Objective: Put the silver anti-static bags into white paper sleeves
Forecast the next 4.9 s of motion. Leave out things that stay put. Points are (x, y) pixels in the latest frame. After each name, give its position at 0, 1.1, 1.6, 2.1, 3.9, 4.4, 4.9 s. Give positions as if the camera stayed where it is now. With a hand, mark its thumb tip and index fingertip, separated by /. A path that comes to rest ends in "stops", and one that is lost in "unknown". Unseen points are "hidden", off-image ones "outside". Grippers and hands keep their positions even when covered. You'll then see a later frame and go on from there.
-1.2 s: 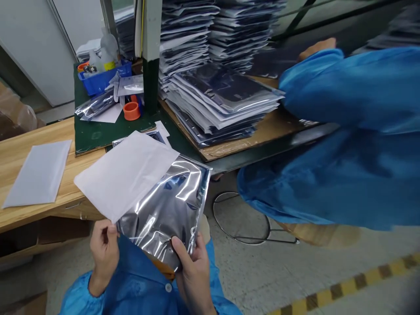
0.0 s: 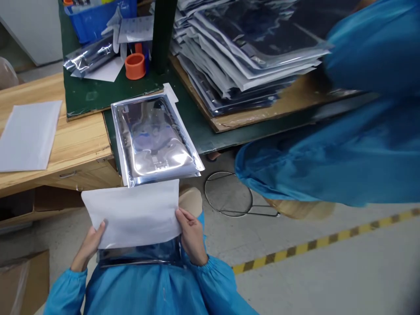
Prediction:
white paper sleeve: (135, 214) (116, 245) outside (21, 133) stops
white paper sleeve: hidden hidden hidden hidden (135, 57) (179, 116) (166, 120)
left hand: (108, 220)/(108, 220) (74, 258)/(75, 257) outside (50, 163)/(45, 155) (152, 100)/(155, 98) (167, 128)/(177, 121) (133, 166)/(147, 153)
right hand: (177, 211)/(173, 208) (171, 261)/(158, 244) (166, 228)/(160, 224) (205, 202)/(199, 200) unknown

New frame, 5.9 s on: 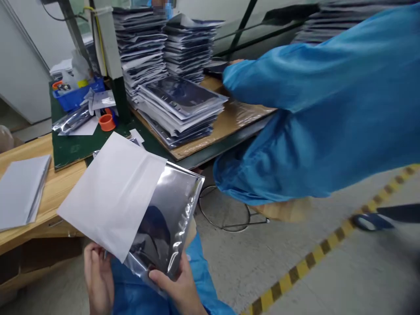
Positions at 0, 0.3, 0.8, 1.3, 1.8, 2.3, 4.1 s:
silver anti-static bag: (161, 219) (135, 253) (133, 289) (139, 305) (139, 302) (146, 284) hidden
white paper sleeve: (113, 194) (90, 213) (117, 250) (132, 261) (130, 261) (128, 258) outside
left hand: (95, 249)/(104, 247) (74, 250)/(74, 243) (97, 268)/(100, 264) unknown
right hand: (149, 272)/(159, 242) (162, 296)/(153, 269) (164, 241)/(160, 238) (174, 261)/(170, 261) (168, 284)/(167, 268) (162, 271)/(167, 276) unknown

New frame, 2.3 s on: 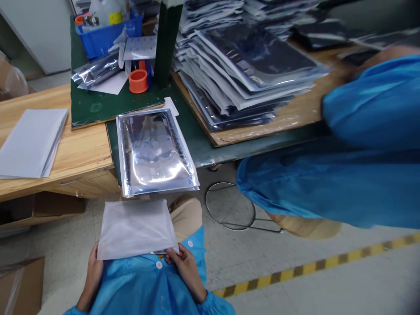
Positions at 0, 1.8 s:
white paper sleeve: (136, 229) outside
left hand: (108, 248)/(107, 249) (47, 173)/(29, 166)

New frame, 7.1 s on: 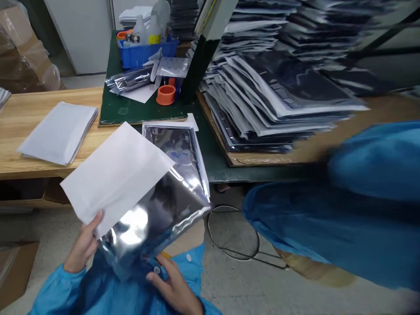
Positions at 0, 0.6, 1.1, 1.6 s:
silver anti-static bag: (154, 219) (136, 259) (142, 266) (147, 268)
white paper sleeve: (117, 178) (134, 216) (143, 228) (142, 237)
left hand: (102, 211)/(102, 206) (110, 227)/(111, 226) (118, 239)/(118, 245) (111, 262)/(112, 240)
right hand: (151, 271)/(153, 255) (181, 228)/(177, 223) (184, 246)/(181, 245) (173, 264)/(172, 248)

